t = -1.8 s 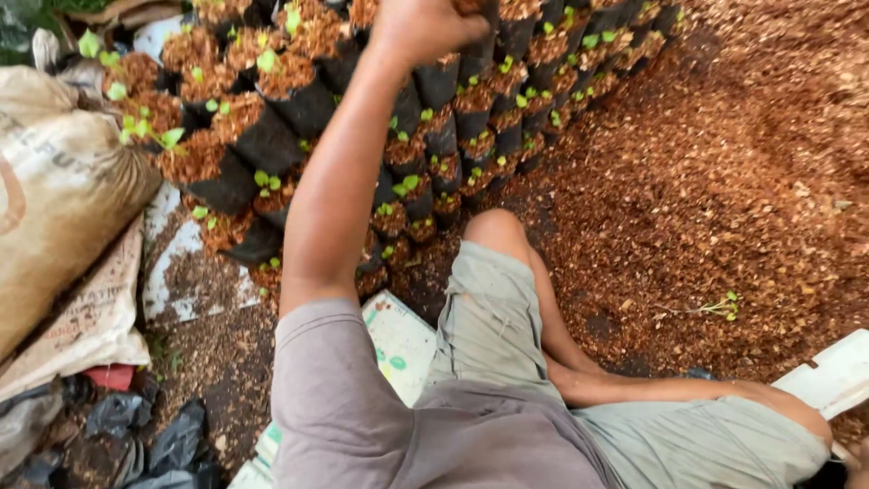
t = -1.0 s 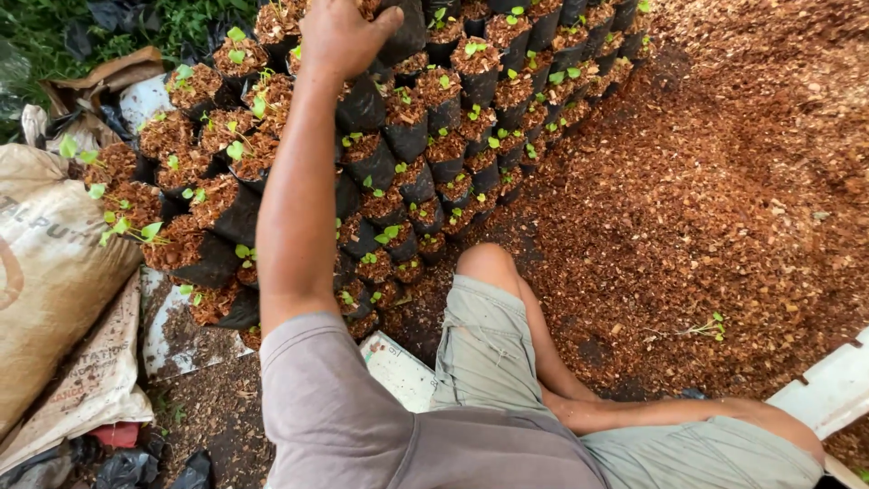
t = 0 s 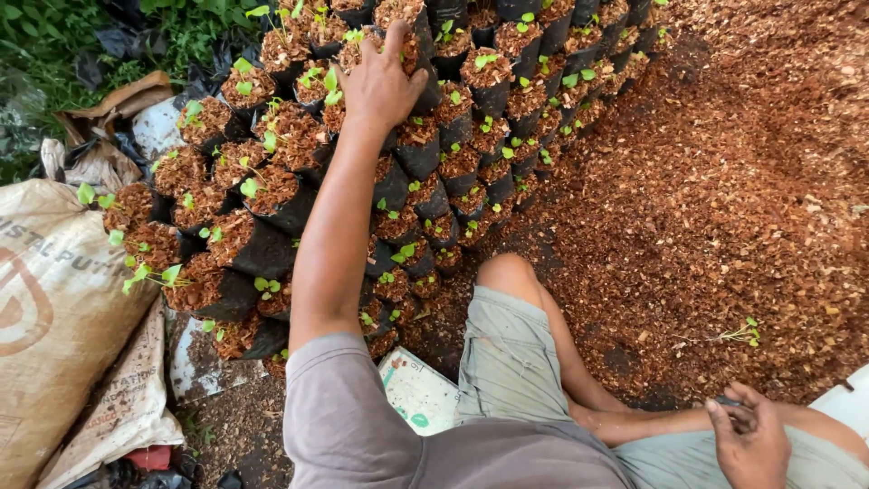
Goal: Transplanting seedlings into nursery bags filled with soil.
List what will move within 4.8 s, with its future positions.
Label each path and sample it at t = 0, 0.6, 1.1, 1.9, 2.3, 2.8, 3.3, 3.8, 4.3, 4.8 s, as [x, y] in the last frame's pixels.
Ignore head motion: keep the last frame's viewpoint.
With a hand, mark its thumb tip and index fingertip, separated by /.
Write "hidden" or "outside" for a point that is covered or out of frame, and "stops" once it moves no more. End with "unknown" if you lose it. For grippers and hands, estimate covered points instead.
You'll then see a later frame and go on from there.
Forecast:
black plastic nursery bag: hidden hidden hidden hidden hidden hidden outside [798, 412] [654, 339] [621, 357]
left hand: [426, 70]/[403, 28] [425, 77]/[395, 43] [408, 90]/[417, 76] [623, 302]/[628, 280] [581, 370]/[584, 367] [584, 351]/[581, 345] [600, 387]/[610, 389] [687, 380]/[697, 328] [628, 320]/[626, 310] [614, 330]/[624, 327]
right hand: [713, 403]/[736, 384] [730, 409]/[758, 392] [777, 419]/[809, 414] [634, 378]/[645, 354] [590, 386]/[599, 382] [816, 400]/[827, 379] outside [822, 434]/[851, 439] [706, 384]/[720, 376] [636, 380]/[673, 359]

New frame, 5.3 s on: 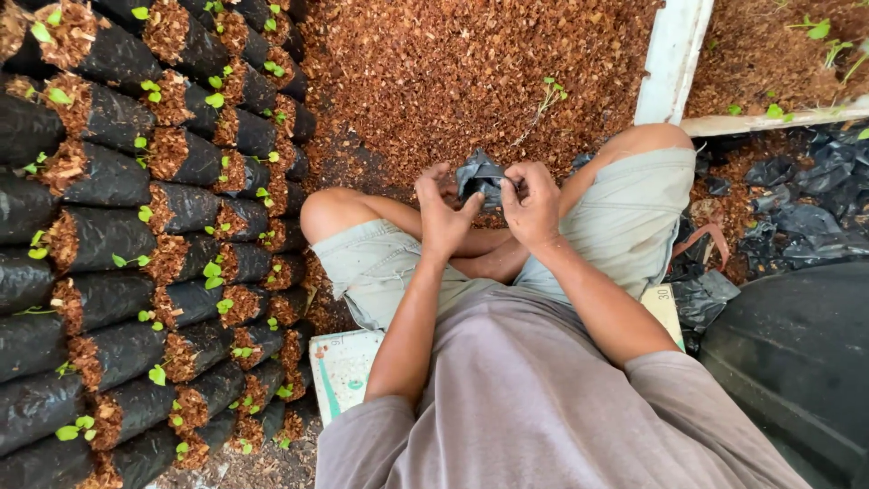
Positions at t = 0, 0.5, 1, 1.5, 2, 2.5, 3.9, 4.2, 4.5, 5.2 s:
black plastic nursery bag: [482, 181] [482, 188] [482, 191] [482, 192] [481, 191] [481, 192] [480, 187] [478, 165] [475, 209] hidden
left hand: [478, 197]/[444, 165] [455, 192]/[454, 180] [453, 196]/[449, 182] [454, 191]/[448, 184] [469, 202]/[458, 186] [459, 194]/[463, 183] [455, 179]/[456, 174] [455, 173]/[445, 164] [475, 205]/[483, 180] [14, 374]/[34, 381]
right hand: [506, 178]/[509, 172] [502, 198]/[511, 187] [507, 187]/[514, 171] [510, 190]/[514, 182] [500, 192]/[509, 187] [503, 175]/[496, 170] [502, 155]/[498, 157] [507, 145]/[501, 150] [548, 172]/[534, 158] [717, 208]/[719, 205]

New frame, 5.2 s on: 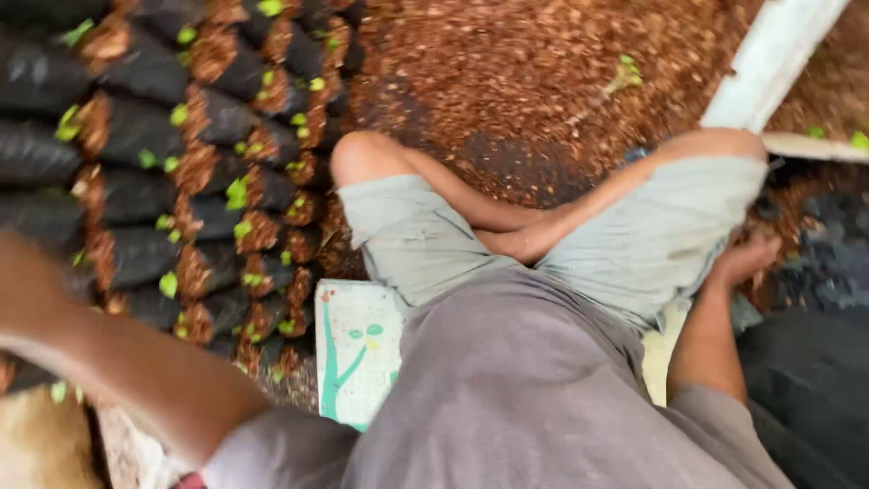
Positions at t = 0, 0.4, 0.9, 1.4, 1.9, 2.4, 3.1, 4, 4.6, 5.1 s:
black plastic nursery bag: hidden [839, 210] [545, 168] [522, 152] [514, 175] [518, 168] [523, 175] [517, 172] [529, 166] [503, 160]
left hand: [19, 255]/[39, 266] [486, 169]/[499, 170] [531, 157]/[530, 141] [527, 156]/[500, 148] [519, 182]/[502, 142] [486, 170]/[494, 151] [492, 171]/[493, 168] [494, 168]/[502, 158] [517, 175]/[519, 176] [491, 156]/[497, 148]
right hand: [754, 230]/[757, 227] [868, 228]/outside [573, 139]/[574, 143] [505, 204]/[545, 145] [532, 165]/[532, 162] [544, 177]/[550, 152] [547, 176]/[555, 169] [535, 167]/[541, 159] [548, 153]/[541, 144] [523, 147]/[513, 144]

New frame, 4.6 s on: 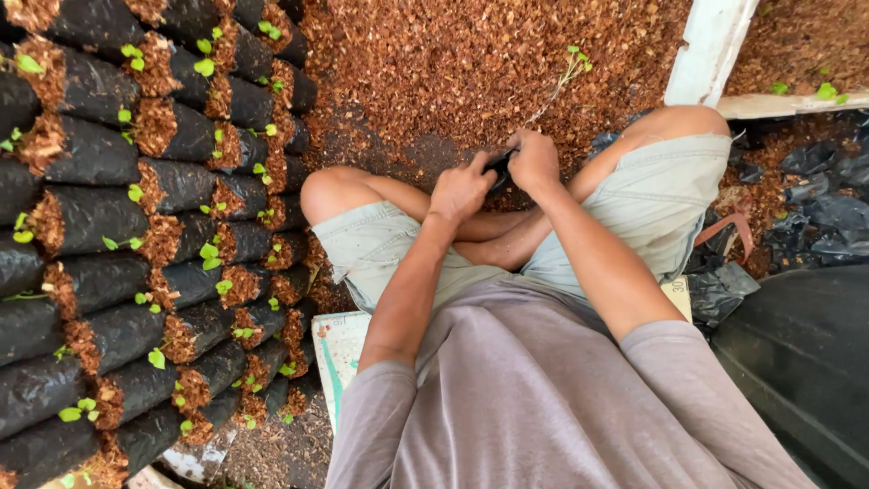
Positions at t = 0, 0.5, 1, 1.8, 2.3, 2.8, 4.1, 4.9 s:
black plastic nursery bag: [498, 168] [472, 166] [469, 163] [480, 172] stops
left hand: [487, 180]/[489, 181] [460, 164]/[465, 154] [444, 99]/[405, 44] [489, 126]/[449, 110] [476, 163]/[479, 167] [477, 139]/[430, 90] [469, 156]/[462, 130] [477, 187]/[485, 184]
right hand: [515, 152]/[507, 143] [488, 152]/[477, 150] [489, 161]/[476, 146] [484, 168]/[486, 139] [493, 172]/[485, 151] [487, 172]/[482, 146] [488, 174]/[489, 140] [501, 152]/[510, 164]

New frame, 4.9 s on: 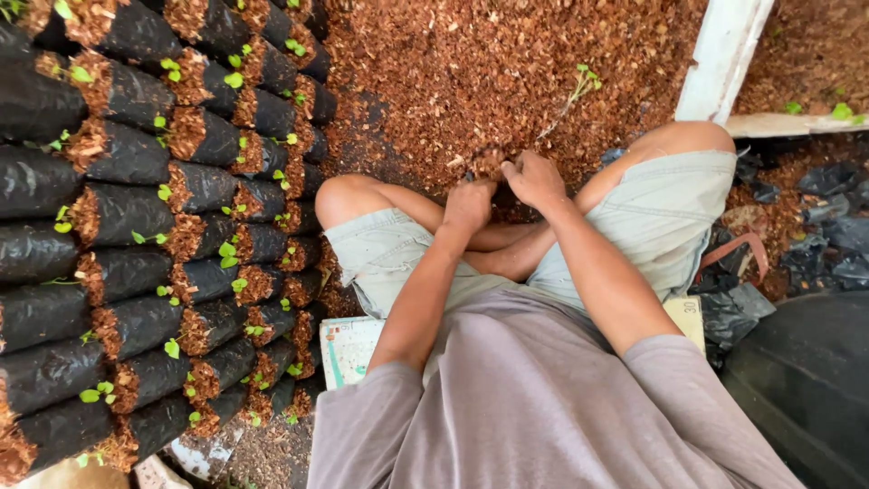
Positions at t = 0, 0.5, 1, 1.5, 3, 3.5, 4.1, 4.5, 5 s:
black plastic nursery bag: [489, 177] [489, 166] [485, 168] [488, 161] [496, 173] [492, 184] [507, 176] [508, 196] [508, 196]
green seedling with long stem: [581, 87] [581, 87] [581, 87] [581, 87] [581, 87] [581, 87] [581, 87] [578, 84] [508, 110]
left hand: [484, 195]/[492, 193] [490, 192]/[497, 190] [499, 202]/[500, 169] [512, 119]/[455, 87] [498, 169]/[477, 145] [461, 172]/[471, 134] [481, 170]/[505, 151] [526, 208]/[511, 156] [495, 142]/[516, 121]
right hand: [507, 160]/[516, 173] [507, 158]/[519, 159] [505, 155]/[508, 158] [514, 167]/[513, 151] [518, 175]/[508, 147] [500, 168]/[522, 150] [516, 182]/[521, 160] [537, 123]/[554, 97] [521, 141]/[524, 106]

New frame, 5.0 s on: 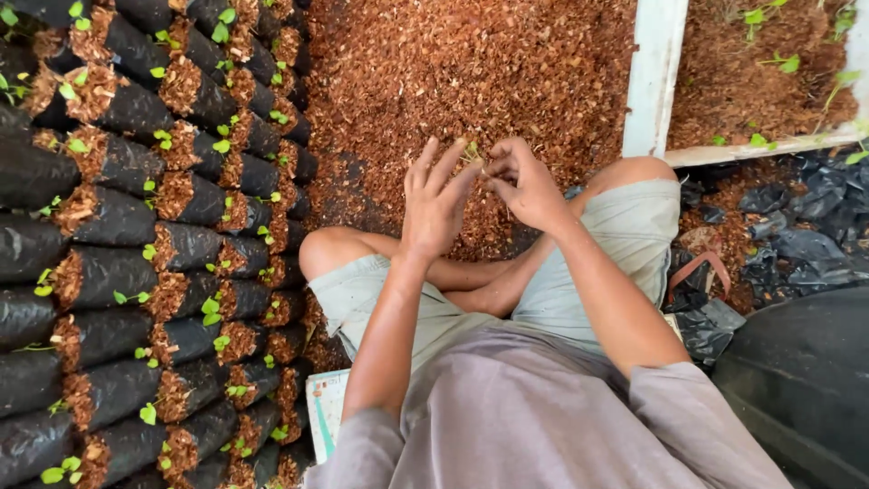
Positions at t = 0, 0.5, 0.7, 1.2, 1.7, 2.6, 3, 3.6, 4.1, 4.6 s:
green seedling with long stem: [474, 153] [445, 210] [442, 221] [449, 237] [462, 216] [478, 223] [479, 218] [467, 212] [478, 220] [478, 220]
left hand: [465, 183]/[482, 163] [442, 216]/[439, 209] [437, 228]/[436, 222] [456, 243]/[455, 240] [458, 217]/[459, 217] [457, 233]/[461, 210] [475, 244]/[467, 205] [469, 220]/[467, 202] [446, 229]/[449, 216] [446, 231]/[443, 213]
right hand: [489, 182]/[488, 152] [488, 234]/[489, 211] [484, 250]/[473, 217] [488, 232]/[478, 220] [478, 237]/[485, 212] [490, 252]/[488, 236] [491, 240]/[487, 222] [489, 218]/[480, 213] [508, 215]/[501, 208] [489, 216]/[473, 193]

